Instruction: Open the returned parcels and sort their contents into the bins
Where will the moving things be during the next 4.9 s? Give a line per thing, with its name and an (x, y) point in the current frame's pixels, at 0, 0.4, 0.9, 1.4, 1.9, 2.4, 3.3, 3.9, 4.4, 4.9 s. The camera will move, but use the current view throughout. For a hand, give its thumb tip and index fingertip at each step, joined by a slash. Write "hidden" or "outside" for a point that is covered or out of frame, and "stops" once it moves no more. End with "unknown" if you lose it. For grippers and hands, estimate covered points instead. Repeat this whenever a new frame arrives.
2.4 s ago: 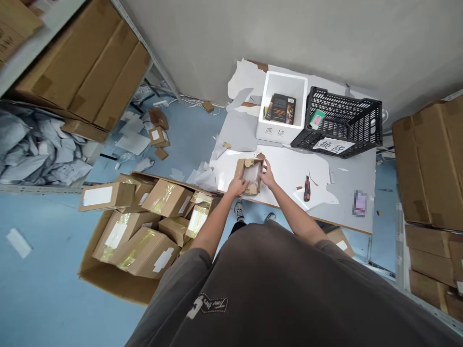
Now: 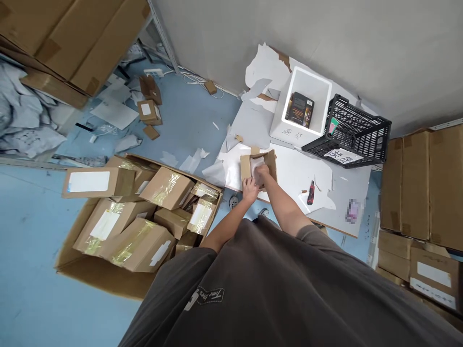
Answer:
small taped cardboard box: (258, 170) (257, 169) (255, 169) (244, 166) (240, 164) stops
white wrapping sheet: (257, 169) (257, 170) (253, 171) (279, 160) (292, 180) (292, 182) (280, 182) (281, 184) stops
left hand: (259, 191)/(260, 189) (260, 191)/(260, 190) (259, 189)/(258, 189) (248, 187)/(250, 183) (291, 184)/(285, 179) (299, 190)/(296, 178) (272, 182)/(271, 172) (280, 181)/(281, 179) (263, 193)/(263, 189) (276, 182)/(269, 179)
right hand: (254, 167)/(258, 166) (252, 178)/(250, 163) (256, 168)/(254, 165) (287, 170)/(284, 167) (293, 185)/(294, 184) (296, 197)/(304, 188) (287, 196)/(290, 186) stops

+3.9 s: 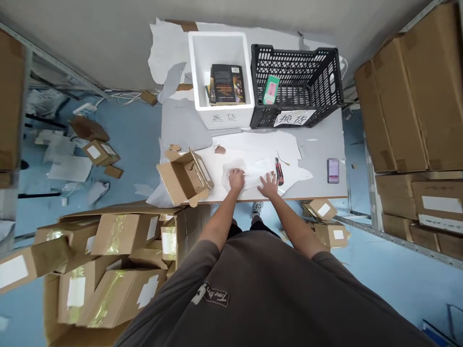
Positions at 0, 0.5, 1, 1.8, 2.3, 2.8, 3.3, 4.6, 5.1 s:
small pink packet with colorful picture: (239, 177) (239, 177) (237, 178) (249, 163) (240, 158) (249, 153) (245, 150) (227, 84) (229, 90)
left hand: (241, 175)/(243, 172) (223, 198)/(223, 193) (237, 179)/(231, 176) (241, 169)/(234, 155) (243, 175)/(232, 150) (245, 172)/(237, 151) (244, 166)/(236, 144) (214, 82)/(209, 80) (223, 121)/(217, 112)

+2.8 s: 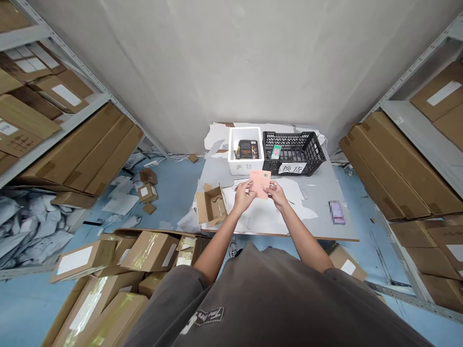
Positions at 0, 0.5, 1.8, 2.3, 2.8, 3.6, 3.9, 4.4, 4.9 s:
small taped cardboard box: (212, 206) (212, 206) (212, 206) (212, 206) (212, 206) (212, 206) (218, 203) (225, 207) (275, 196)
white wrapping sheet: (260, 215) (260, 215) (260, 215) (260, 215) (263, 214) (225, 197) (216, 200) (222, 205) (222, 205)
small pink packet with colorful picture: (260, 183) (257, 182) (249, 147) stops
left hand: (257, 193)/(252, 180) (255, 187)/(252, 175) (242, 146)/(239, 145) (245, 165)/(241, 161) (248, 225)/(249, 218) (219, 213)/(211, 199) (210, 224)/(212, 216) (220, 225)/(223, 220) (269, 221)/(270, 221)
right hand: (262, 188)/(267, 184) (260, 186)/(265, 180) (254, 141)/(256, 142) (266, 162)/(267, 161) (274, 217)/(278, 212) (227, 196)/(230, 195) (215, 210)/(216, 204) (232, 226)/(230, 212) (279, 225)/(283, 212)

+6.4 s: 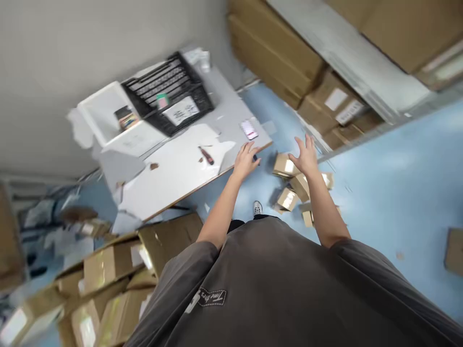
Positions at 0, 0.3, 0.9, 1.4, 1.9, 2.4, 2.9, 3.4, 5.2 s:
larger cardboard box with yellow tape and white label: (109, 267) (109, 267) (109, 267) (110, 270) (121, 265) (106, 277) (67, 276) (149, 183) (156, 171)
left hand: (257, 160)/(259, 150) (174, 203)/(166, 194) (105, 315)/(76, 327) (124, 272)/(100, 281) (132, 265)/(111, 271) (118, 282)/(87, 285) (84, 296)/(24, 290) (145, 209)/(131, 184) (159, 195)/(155, 187)
right hand: (283, 157)/(292, 135) (198, 177)/(185, 158) (103, 285)/(57, 293) (122, 261)/(92, 272) (131, 256)/(104, 273) (118, 261)/(85, 285) (96, 265)/(27, 284) (159, 195)/(135, 175) (157, 188)/(166, 171)

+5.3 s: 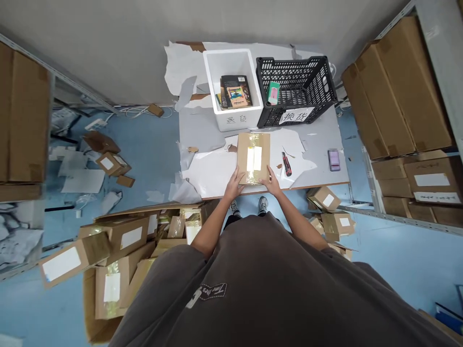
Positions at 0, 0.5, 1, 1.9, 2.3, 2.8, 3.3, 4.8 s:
larger cardboard box with yellow tape and white label: (254, 158) (255, 160) (252, 152) (247, 163) (246, 159) (254, 159) (257, 137) (238, 154)
left hand: (247, 185)/(245, 174) (246, 165)/(232, 150) (246, 154)/(235, 140) (244, 152)/(238, 141) (248, 187)/(239, 165) (242, 150)/(233, 141) (253, 153)/(244, 139) (233, 163)/(219, 135)
right hand: (257, 179)/(264, 166) (265, 159)/(268, 142) (260, 153)/(262, 138) (255, 146)/(255, 134) (257, 183)/(256, 163) (260, 142)/(262, 133) (263, 151)/(266, 134) (284, 161)/(287, 160)

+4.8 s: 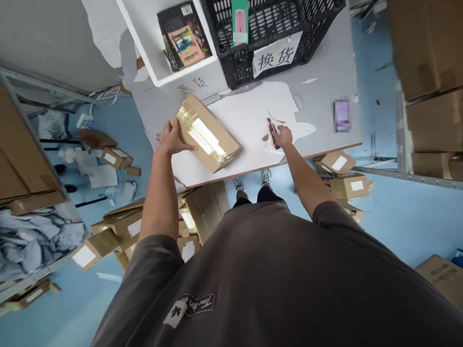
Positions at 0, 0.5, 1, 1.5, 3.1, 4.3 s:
red and black utility knife: (273, 134) (268, 114) (166, 140) (167, 144) (197, 162) (244, 146)
larger cardboard box with yellow tape and white label: (207, 134) (215, 137) (217, 143) (218, 144) (216, 142) (213, 145)
left hand: (201, 147)/(176, 114) (210, 151)/(181, 125) (215, 149)/(190, 125) (214, 152)/(189, 125) (213, 153)/(189, 125) (210, 158)/(178, 144)
right hand: (271, 130)/(276, 127) (268, 114)/(271, 106) (194, 127)/(204, 125) (200, 130)/(208, 128) (222, 160)/(229, 151) (234, 139)/(247, 133)

